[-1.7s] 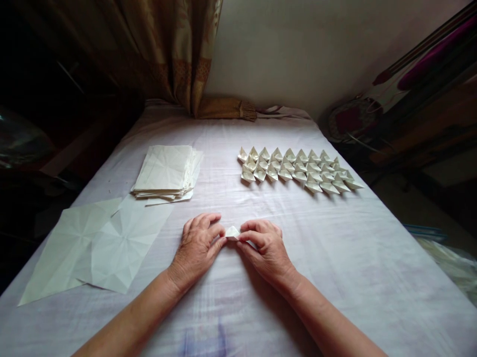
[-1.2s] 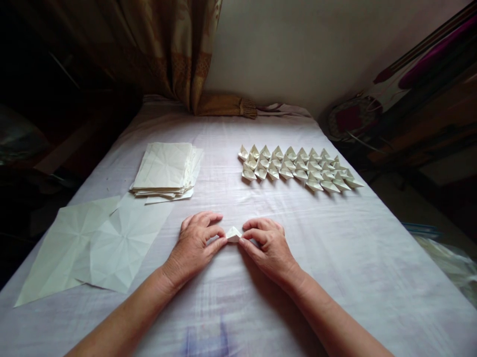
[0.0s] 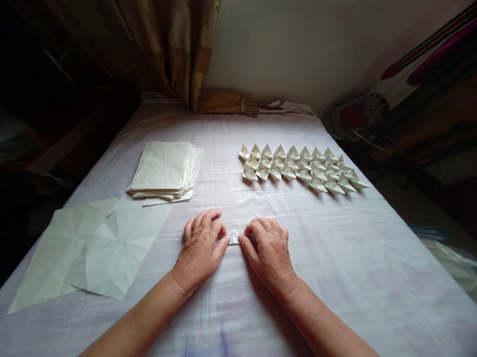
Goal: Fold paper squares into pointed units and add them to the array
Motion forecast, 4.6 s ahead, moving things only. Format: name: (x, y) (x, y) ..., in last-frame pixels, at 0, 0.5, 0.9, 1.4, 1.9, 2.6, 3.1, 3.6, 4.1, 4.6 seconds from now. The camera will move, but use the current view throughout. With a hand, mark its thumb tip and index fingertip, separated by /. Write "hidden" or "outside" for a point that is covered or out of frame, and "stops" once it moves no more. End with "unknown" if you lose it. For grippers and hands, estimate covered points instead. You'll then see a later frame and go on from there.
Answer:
small folded paper piece: (233, 238) (230, 237) (233, 238) (234, 239) (237, 238) (225, 251) (221, 265) (226, 255) (224, 259) (223, 275)
left hand: (225, 238)/(223, 238) (219, 239)/(221, 239) (220, 238)/(227, 235) (221, 238)/(233, 232) (230, 245)/(234, 236) (227, 254)/(223, 250) (226, 267)/(225, 265) (235, 267)/(229, 258) (231, 272)/(222, 265) (230, 276)/(222, 277)
right hand: (242, 235)/(246, 237) (234, 237)/(238, 234) (243, 238)/(246, 235) (246, 240)/(248, 239) (245, 245)/(242, 236) (230, 250)/(228, 253) (228, 266)/(229, 269) (233, 255)/(230, 259) (230, 264)/(229, 274) (226, 274)/(228, 282)

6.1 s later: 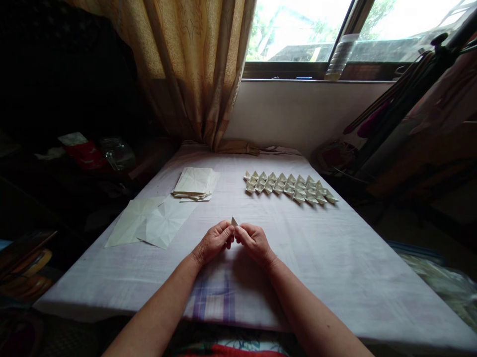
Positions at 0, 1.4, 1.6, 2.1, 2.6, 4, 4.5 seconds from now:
left hand: (236, 225)/(233, 238) (234, 223)/(235, 228) (235, 225)/(234, 230) (233, 226)/(233, 230) (233, 227)/(234, 232) (236, 230)/(232, 226) (237, 231)/(230, 230)
right hand: (235, 227)/(236, 243) (231, 234)/(237, 245) (231, 234)/(237, 246) (232, 230)/(234, 241) (234, 230)/(231, 236) (238, 229)/(232, 228) (237, 230)/(231, 228)

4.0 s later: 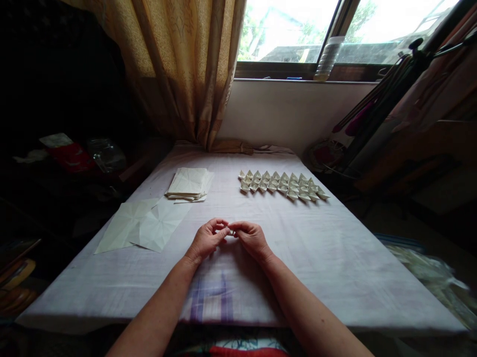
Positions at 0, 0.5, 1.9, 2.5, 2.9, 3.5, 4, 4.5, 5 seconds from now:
small folded paper piece: (230, 231) (226, 228) (227, 228) (228, 231) (228, 232) (226, 234) (230, 229) (228, 228) (226, 201)
left hand: (231, 229)/(228, 226) (233, 230)/(226, 230) (235, 233)/(229, 231) (237, 234)/(229, 237) (238, 237)/(230, 236) (232, 229)/(226, 237) (234, 231)/(225, 237) (235, 232)/(228, 241) (229, 201)/(226, 210)
right hand: (234, 229)/(228, 228) (232, 230)/(227, 228) (232, 227)/(233, 235) (232, 227)/(236, 234) (231, 228)/(235, 234) (229, 229)/(232, 234) (232, 222)/(234, 228) (231, 223)/(234, 235) (227, 193)/(231, 204)

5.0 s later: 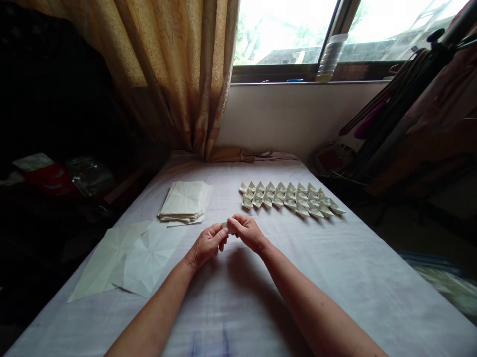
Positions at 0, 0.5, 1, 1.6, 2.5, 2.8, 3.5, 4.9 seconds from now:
left hand: (230, 229)/(226, 239) (221, 220)/(221, 236) (224, 222)/(221, 238) (225, 225)/(225, 241) (223, 225)/(220, 238) stops
right hand: (227, 219)/(232, 231) (225, 221)/(230, 235) (225, 222)/(231, 237) (226, 220)/(233, 233) (225, 227)/(230, 236) stops

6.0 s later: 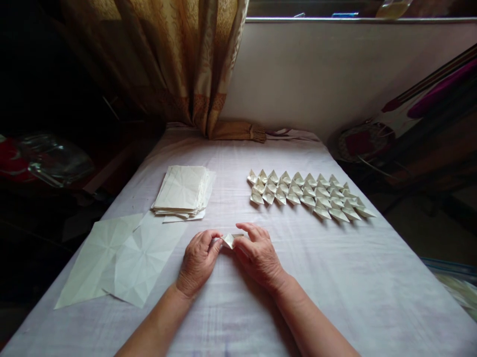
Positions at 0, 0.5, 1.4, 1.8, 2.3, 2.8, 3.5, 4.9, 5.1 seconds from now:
right hand: (237, 244)/(234, 247) (234, 247)/(233, 244) (232, 232)/(233, 233) (234, 231)/(234, 233) (233, 234)/(233, 233) (234, 231)/(234, 232) (236, 233)/(238, 229) (234, 244)/(235, 250) (236, 242)/(233, 237)

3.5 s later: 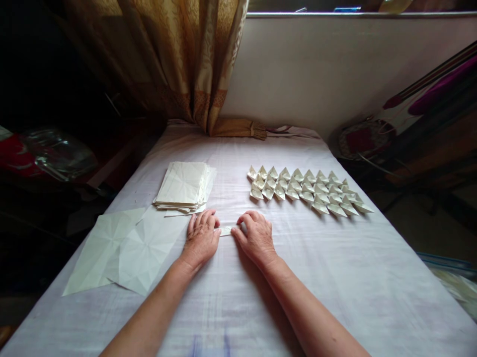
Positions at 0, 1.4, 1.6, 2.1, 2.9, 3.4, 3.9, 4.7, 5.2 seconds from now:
left hand: (216, 230)/(218, 228) (223, 237)/(223, 229) (221, 232)/(223, 226) (225, 233)/(227, 232) (229, 236)/(232, 235) (229, 237)/(230, 240) (226, 235)/(227, 241) (230, 235)/(229, 240) (223, 234)/(224, 237)
right hand: (235, 226)/(238, 223) (233, 237)/(234, 243) (235, 235)/(233, 231) (234, 237)/(233, 232) (233, 237)/(233, 234) (233, 237)/(234, 241) (234, 236)/(234, 239) (233, 236)/(235, 242) (240, 232)/(239, 239)

